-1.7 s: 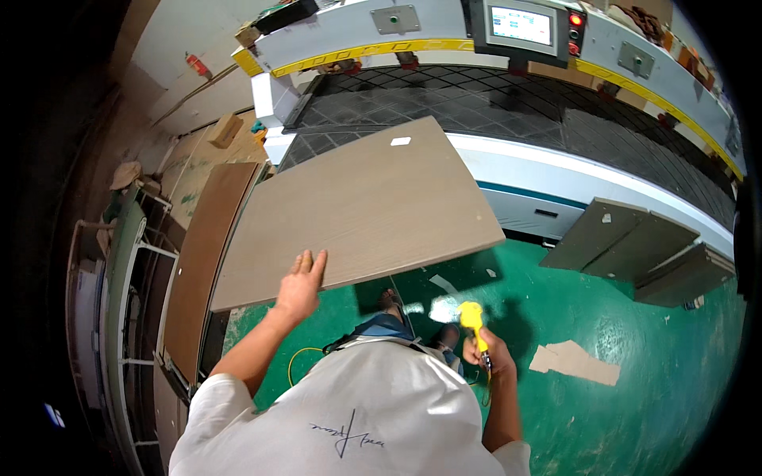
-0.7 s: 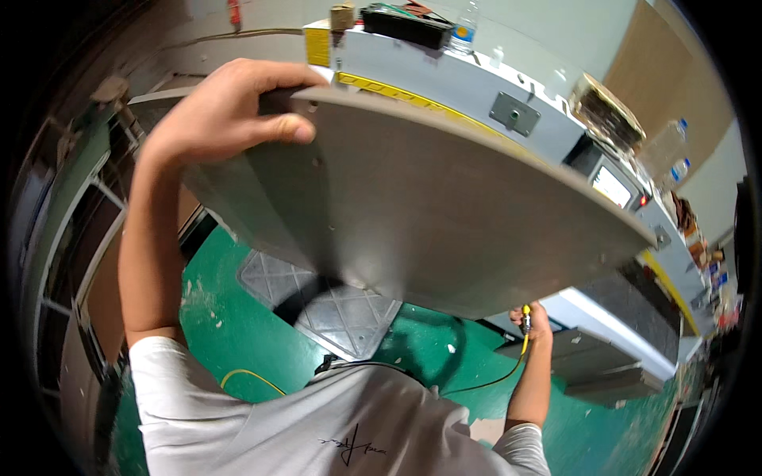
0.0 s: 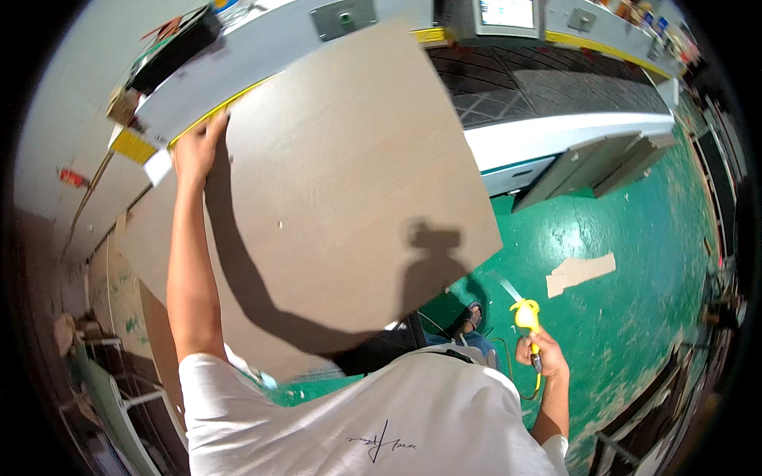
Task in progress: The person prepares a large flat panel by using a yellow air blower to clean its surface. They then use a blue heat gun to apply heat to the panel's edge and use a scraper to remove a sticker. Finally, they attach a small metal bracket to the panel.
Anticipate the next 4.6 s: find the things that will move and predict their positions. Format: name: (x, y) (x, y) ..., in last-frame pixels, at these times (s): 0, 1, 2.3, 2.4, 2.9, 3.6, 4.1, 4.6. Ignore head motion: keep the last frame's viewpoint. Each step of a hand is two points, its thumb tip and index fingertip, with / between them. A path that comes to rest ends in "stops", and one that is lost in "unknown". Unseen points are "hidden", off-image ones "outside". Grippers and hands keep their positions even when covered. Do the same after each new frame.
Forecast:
large grey-brown wood-grain panel: (327, 202) (365, 256) (327, 279) (329, 279) (329, 279) (343, 273) (334, 265) (328, 286)
yellow air blow gun: (526, 318) (442, 172) (236, 281) (245, 316) (325, 383) (556, 301) (515, 324) (529, 301)
left hand: (224, 117)/(213, 129) (342, 196)/(330, 179) (228, 302)/(216, 304) (241, 327)/(227, 327) (299, 400)/(280, 400) (454, 274)/(434, 257) (330, 356)/(308, 354) (293, 403)/(291, 404)
right hand: (530, 332)/(523, 329) (435, 204)/(436, 202) (264, 278)/(271, 283) (273, 306)/(280, 308) (363, 367)/(365, 361) (560, 297)/(555, 297) (526, 315)/(517, 315) (554, 297)/(547, 296)

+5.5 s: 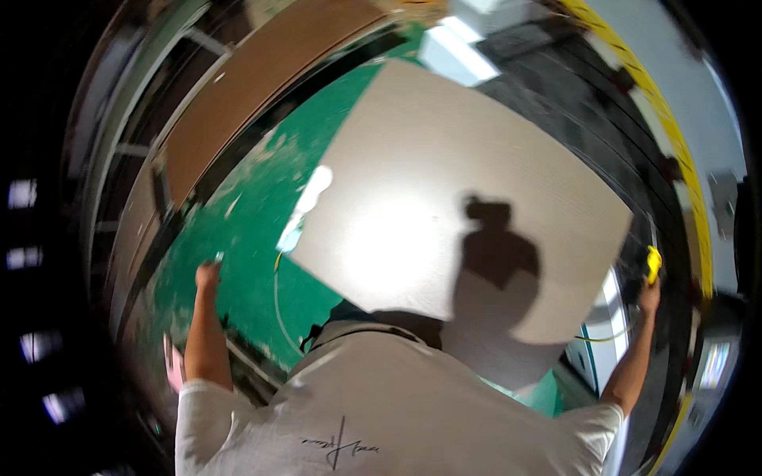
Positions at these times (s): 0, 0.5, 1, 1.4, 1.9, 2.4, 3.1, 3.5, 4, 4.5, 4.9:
large grey-brown wood-grain panel: (458, 214) (458, 214) (455, 210) (439, 225) (398, 275) (369, 255) (358, 238) (344, 189) (298, 80) (308, 40) (325, 19)
yellow air blow gun: (654, 263) (642, 234) (646, 239) (646, 239) (646, 239) (646, 239) (646, 239) (646, 239) (646, 239) hidden hidden
left hand: (209, 269)/(201, 267) (256, 243)/(242, 236) (330, 262)/(331, 272) (323, 256)/(324, 262) (309, 350)/(317, 346) (275, 292)/(286, 287) (237, 202)/(245, 213) (234, 186)/(245, 197) (225, 139)/(234, 151) (229, 96)/(231, 113) (253, 69)/(256, 83)
right hand: (636, 267)/(641, 262) (627, 265)/(636, 262) (588, 293)/(576, 299) (552, 330)/(544, 331) (399, 390)/(393, 385) (381, 356)/(394, 356) (453, 368)/(441, 381) (462, 326)/(453, 347) (386, 70)/(409, 97) outside/(412, 12) outside

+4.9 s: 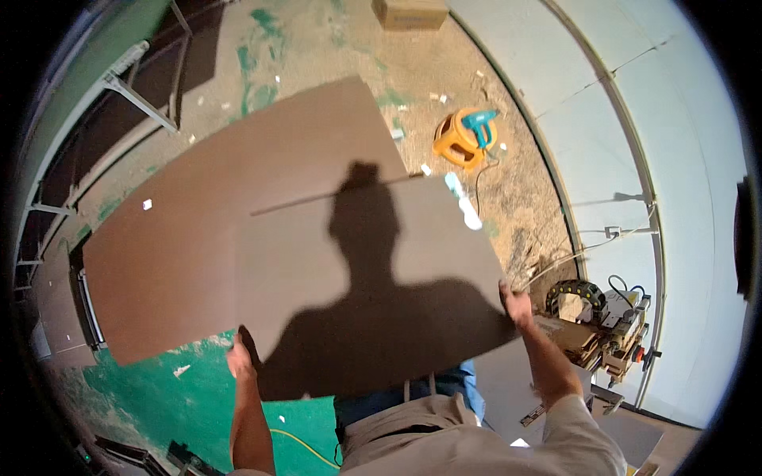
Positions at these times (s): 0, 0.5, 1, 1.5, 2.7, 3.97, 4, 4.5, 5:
large grey-brown wood-grain panel: (369, 286) (376, 195) (418, 159) (433, 180) stops
teal-blue heat gun: (479, 123) (479, 123) (479, 123) (477, 120) (474, 121) (464, 136) stops
left hand: (236, 335)/(240, 346) (258, 280)/(260, 288) (412, 261)/(406, 260) (449, 311)/(449, 316) (526, 215)/(524, 219) stops
right hand: (501, 283)/(507, 295) (476, 208)/(478, 224) (460, 209)/(463, 215) (467, 139)/(470, 135) (485, 138)/(485, 135) (476, 146)/(475, 145) stops

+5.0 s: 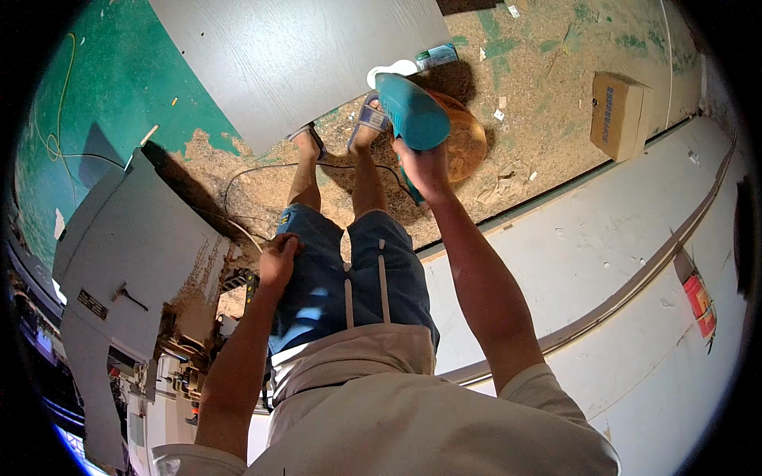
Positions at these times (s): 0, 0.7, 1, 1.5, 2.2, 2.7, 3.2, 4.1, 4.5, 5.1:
teal-blue heat gun: (412, 113) (420, 112) (437, 106) (446, 104) (449, 103) (445, 98) (441, 100) (440, 99) (429, 104) (421, 103)
right hand: (399, 142)/(402, 141) (401, 141)/(406, 141) (414, 131)/(423, 127) (423, 127)/(427, 127) (429, 125)/(434, 125) (426, 123)/(431, 125) (423, 126)/(428, 128) (423, 124)/(428, 131) (412, 131)/(416, 131) (404, 132)/(408, 128)

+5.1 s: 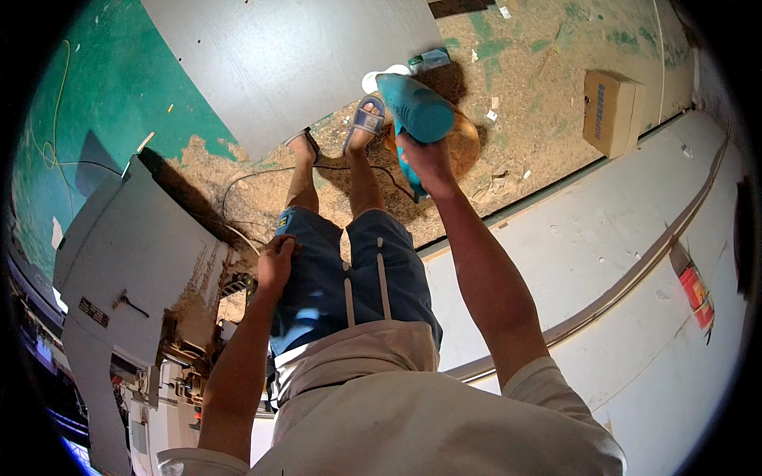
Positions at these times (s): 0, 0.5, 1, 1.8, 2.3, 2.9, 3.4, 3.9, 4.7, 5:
teal-blue heat gun: (416, 108) (415, 113) (414, 119) (432, 116) (437, 112) (443, 106) (435, 106) (415, 112) (409, 118) (412, 123)
right hand: (400, 137)/(403, 133) (399, 139)/(403, 139) (400, 147)/(405, 146) (411, 140)/(422, 130) (421, 136)/(427, 137) (418, 134)/(425, 127) (415, 132)/(420, 130) (396, 142)/(404, 137) (395, 147)/(403, 141) (396, 152)/(402, 148)

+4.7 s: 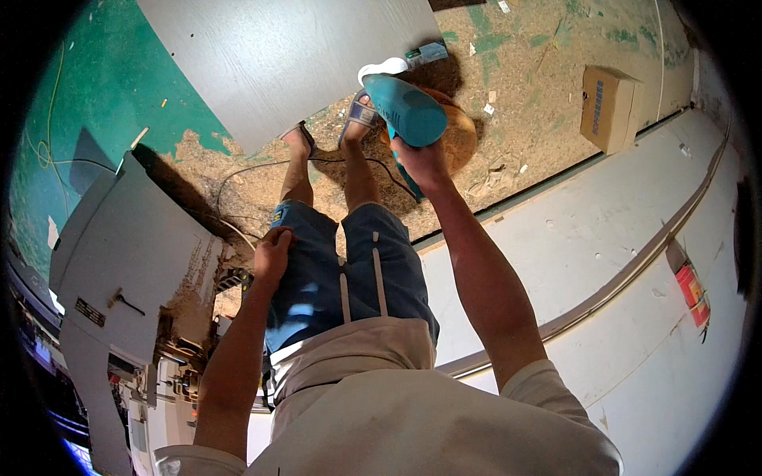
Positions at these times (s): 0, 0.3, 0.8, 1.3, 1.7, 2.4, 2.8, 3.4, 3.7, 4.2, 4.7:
teal-blue heat gun: (406, 112) (408, 117) (413, 117) (435, 111) (429, 105) (482, 86) (485, 85) (477, 88) (470, 90) (466, 94) (465, 93)
right hand: (391, 141)/(399, 136) (392, 147)/(398, 142) (397, 147)/(403, 143) (412, 137)/(418, 132) (414, 132)/(422, 123) (461, 107)/(464, 107) (464, 105)/(467, 106) (457, 110)/(459, 111) (450, 114)/(452, 114) (444, 120)/(447, 117) (442, 121)/(445, 118)

